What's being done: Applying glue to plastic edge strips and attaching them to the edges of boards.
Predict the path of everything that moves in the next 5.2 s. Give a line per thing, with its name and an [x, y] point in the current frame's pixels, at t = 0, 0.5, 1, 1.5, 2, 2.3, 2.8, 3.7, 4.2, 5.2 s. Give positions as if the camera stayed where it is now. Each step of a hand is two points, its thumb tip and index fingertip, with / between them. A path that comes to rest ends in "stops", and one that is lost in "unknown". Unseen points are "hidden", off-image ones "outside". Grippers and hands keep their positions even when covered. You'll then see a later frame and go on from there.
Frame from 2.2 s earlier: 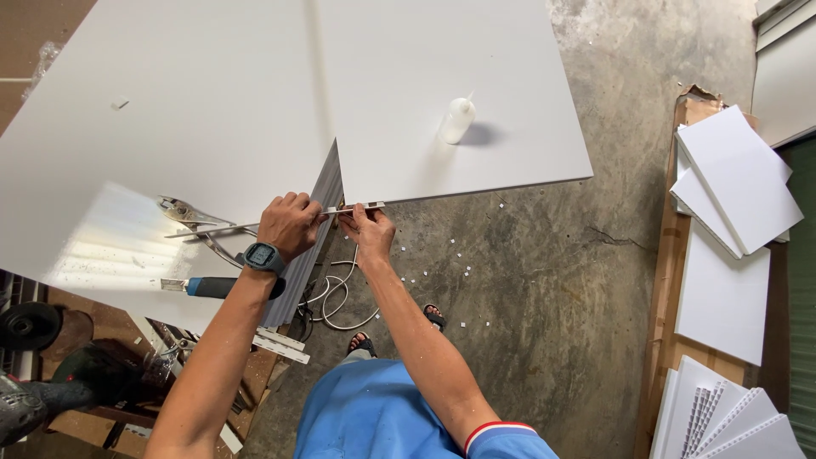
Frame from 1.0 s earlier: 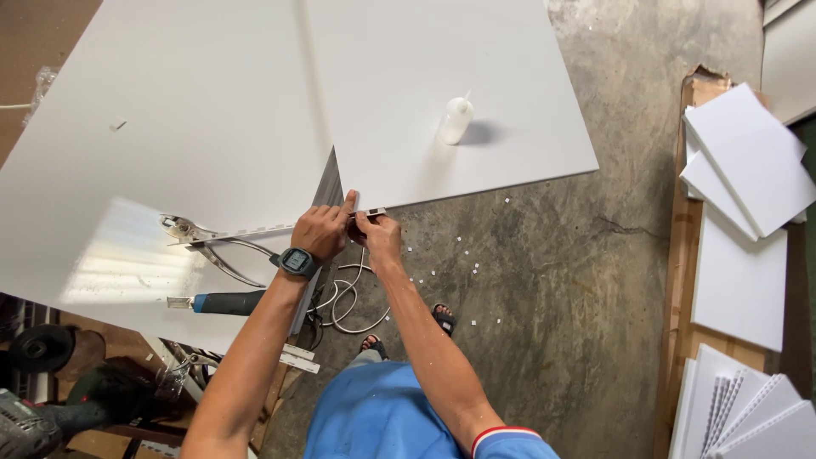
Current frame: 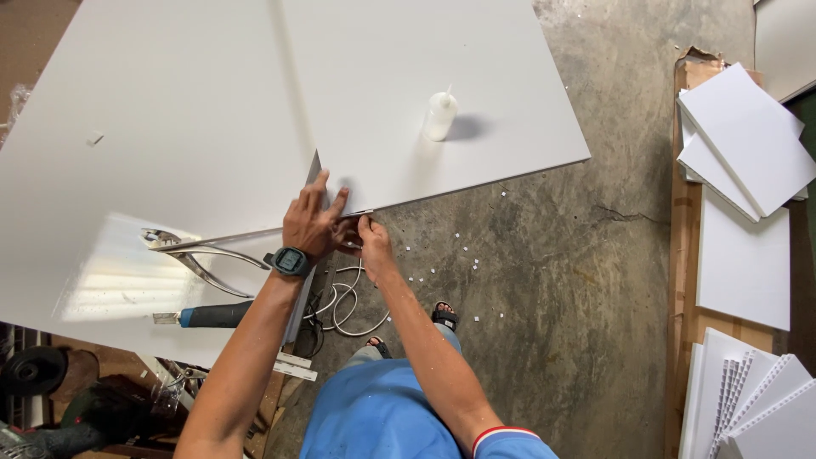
notched white plastic edge strip: [265, 232] [266, 229] [266, 225] [265, 233] [262, 230] [263, 226] [262, 234] [277, 222] [276, 217] [292, 205]
left hand: [349, 218]/[348, 183] [363, 213]/[344, 177] [355, 211]/[342, 176] [349, 214]/[346, 182] [347, 212]/[348, 184] [353, 210]/[349, 181] [354, 212]/[348, 189] [331, 204]/[332, 208] [373, 184]/[372, 188] [341, 193]/[356, 194]
right hand: [363, 214]/[345, 222] [391, 208]/[383, 182] [380, 206]/[378, 180] [364, 207]/[381, 180] [363, 204]/[380, 181] [363, 205]/[382, 182] [370, 212]/[382, 188] [447, 150]/[443, 87] [444, 143]/[435, 73] [447, 135]/[432, 68]

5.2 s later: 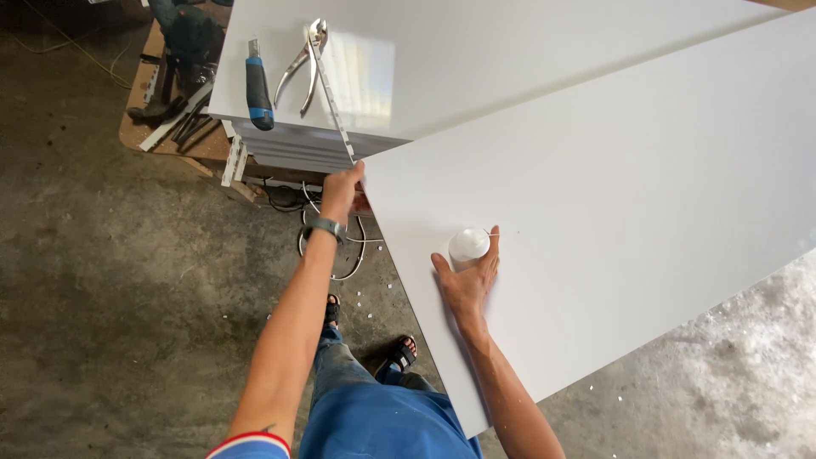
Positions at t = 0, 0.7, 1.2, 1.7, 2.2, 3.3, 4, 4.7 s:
white glue squeeze bottle: [469, 245] [478, 244] [426, 259] [407, 247] [404, 242] [404, 241] [406, 244] [409, 250]
left hand: [363, 164]/[367, 181] [366, 160]/[368, 173] [361, 159]/[364, 168] [353, 152]/[360, 165] stops
right hand: [435, 259]/[500, 230] [450, 241]/[477, 236] [405, 266]/[438, 244] [399, 245]/[411, 229] [393, 237]/[406, 227] [393, 234]/[404, 226] [397, 240]/[407, 231] [399, 244]/[410, 237]

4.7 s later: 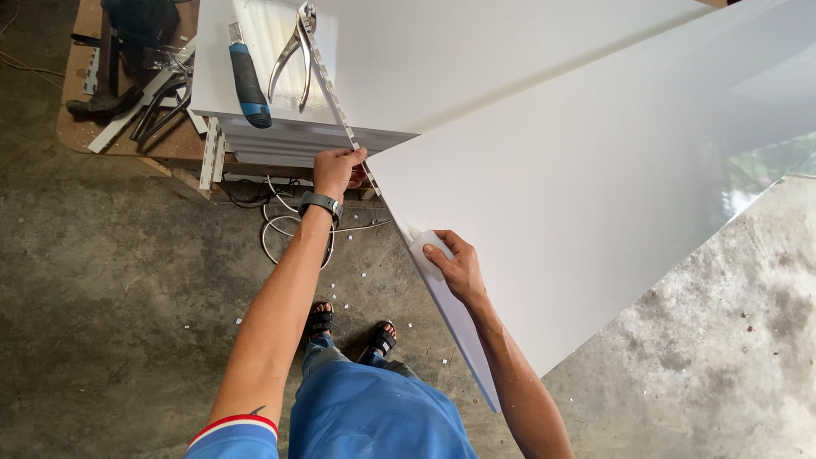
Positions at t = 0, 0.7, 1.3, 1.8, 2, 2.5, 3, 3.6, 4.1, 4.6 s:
white glue squeeze bottle: [430, 250] [473, 250] [514, 247] stops
left hand: [365, 150]/[364, 159] [349, 150]/[344, 148] [371, 185]/[394, 160] [361, 191]/[384, 158] [360, 188]/[382, 158] [362, 186]/[381, 157] [368, 182]/[381, 155] [378, 181]/[408, 164] [375, 186]/[401, 168] [369, 169]/[398, 162]
right hand: [425, 247]/[428, 237] [456, 264]/[473, 237] [447, 283]/[507, 282] [369, 202]/[419, 202] [367, 195]/[416, 201] [370, 192]/[414, 199] [371, 190]/[411, 198] [384, 191]/[415, 196] [382, 188]/[405, 191] [374, 195]/[395, 202]

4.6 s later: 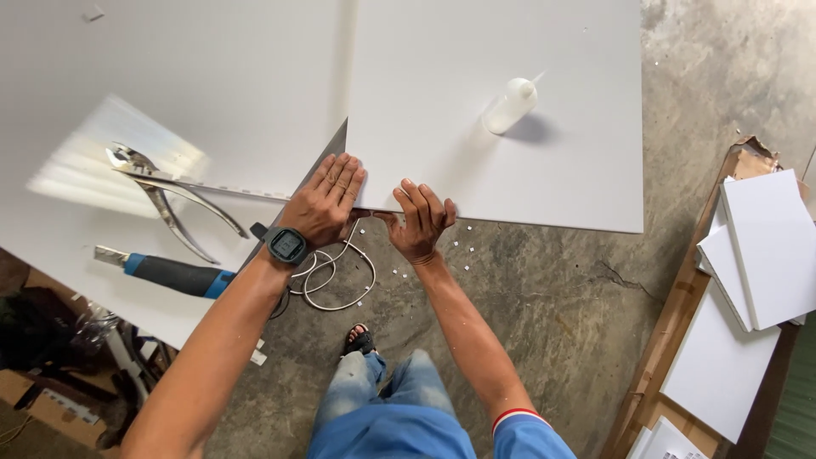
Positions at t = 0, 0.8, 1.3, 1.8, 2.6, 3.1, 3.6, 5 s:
left hand: [347, 199]/[358, 166] [367, 182]/[374, 182] [353, 202]/[364, 197] [348, 202]/[363, 195] [353, 203]/[360, 197] [362, 204]/[359, 199] [366, 209]/[356, 205] [356, 203]/[355, 200]
right hand: [378, 209]/[394, 192] [378, 205]/[393, 190] [376, 205]/[393, 191] [371, 204]/[392, 191] [371, 199]/[385, 188] [383, 201]/[386, 191] [401, 225]/[386, 195] [384, 203]/[385, 188]

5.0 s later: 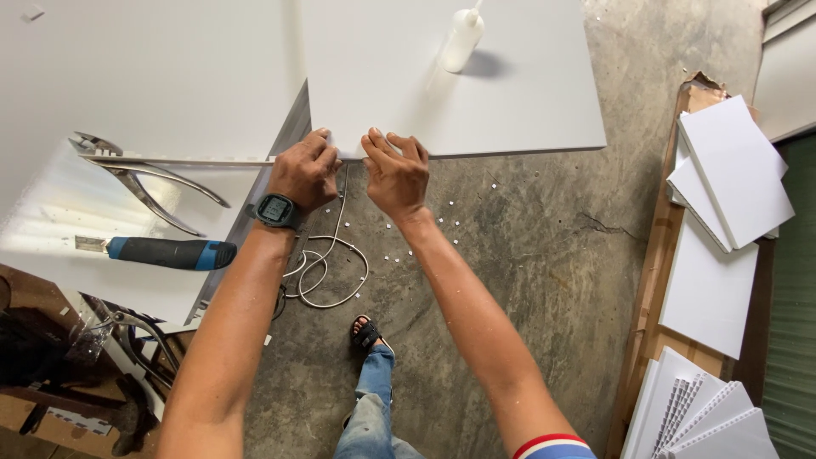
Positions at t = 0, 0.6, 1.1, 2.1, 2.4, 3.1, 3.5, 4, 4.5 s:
notched white plastic edge strip: [229, 159] [232, 160] [230, 162] [228, 168] [250, 147] [286, 128] [289, 118] stops
large glossy white board: [449, 77] [449, 77] [449, 77] [439, 29] outside outside outside outside outside
left hand: [336, 158]/[334, 154] [349, 159]/[334, 151] [357, 175]/[329, 155] [346, 180]/[329, 176] [390, 132]/[361, 140] [399, 124]/[364, 137] [402, 116]/[360, 130] [405, 117]/[343, 133] [408, 120]/[349, 138]
right hand: [365, 158]/[364, 140] [393, 168]/[362, 141] [406, 179]/[372, 144] [578, 101]/[591, 106] [585, 79]/[626, 40] [375, 125]/[339, 103] [371, 124]/[337, 124] [378, 122]/[340, 123] [381, 128]/[345, 125]

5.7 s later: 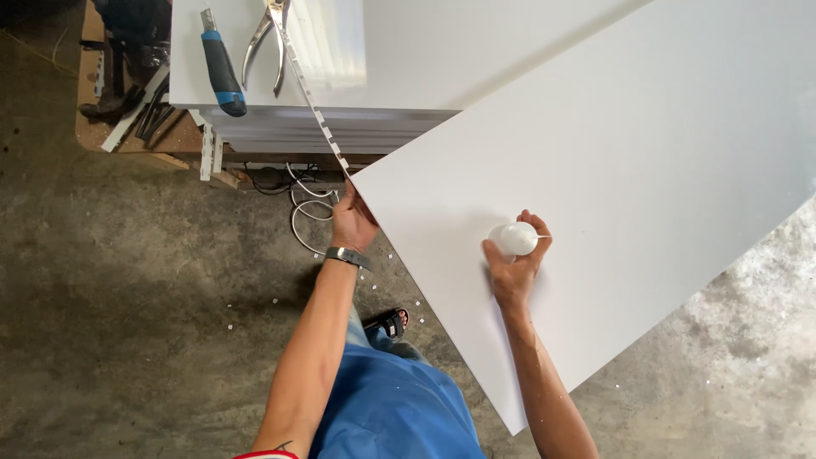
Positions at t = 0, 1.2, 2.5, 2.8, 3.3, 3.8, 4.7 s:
notched white plastic edge strip: [318, 115] [311, 109] [307, 124] [303, 123] [308, 113] [307, 104] [310, 99]
white glue squeeze bottle: [514, 238] [450, 189] [418, 188] [419, 189] [431, 193] [473, 227] [457, 252]
left hand: [348, 180]/[369, 178] [334, 171]/[361, 159] [324, 174]/[336, 163] [319, 163]/[312, 149] [333, 183]/[338, 169] [350, 193]/[371, 164] [349, 184]/[371, 170]
right hand: [484, 245]/[530, 219] [458, 185]/[453, 172] [455, 181]/[444, 179] [460, 183]/[449, 178] [463, 178]/[454, 174] [467, 195]/[459, 190] [441, 221]/[446, 213]

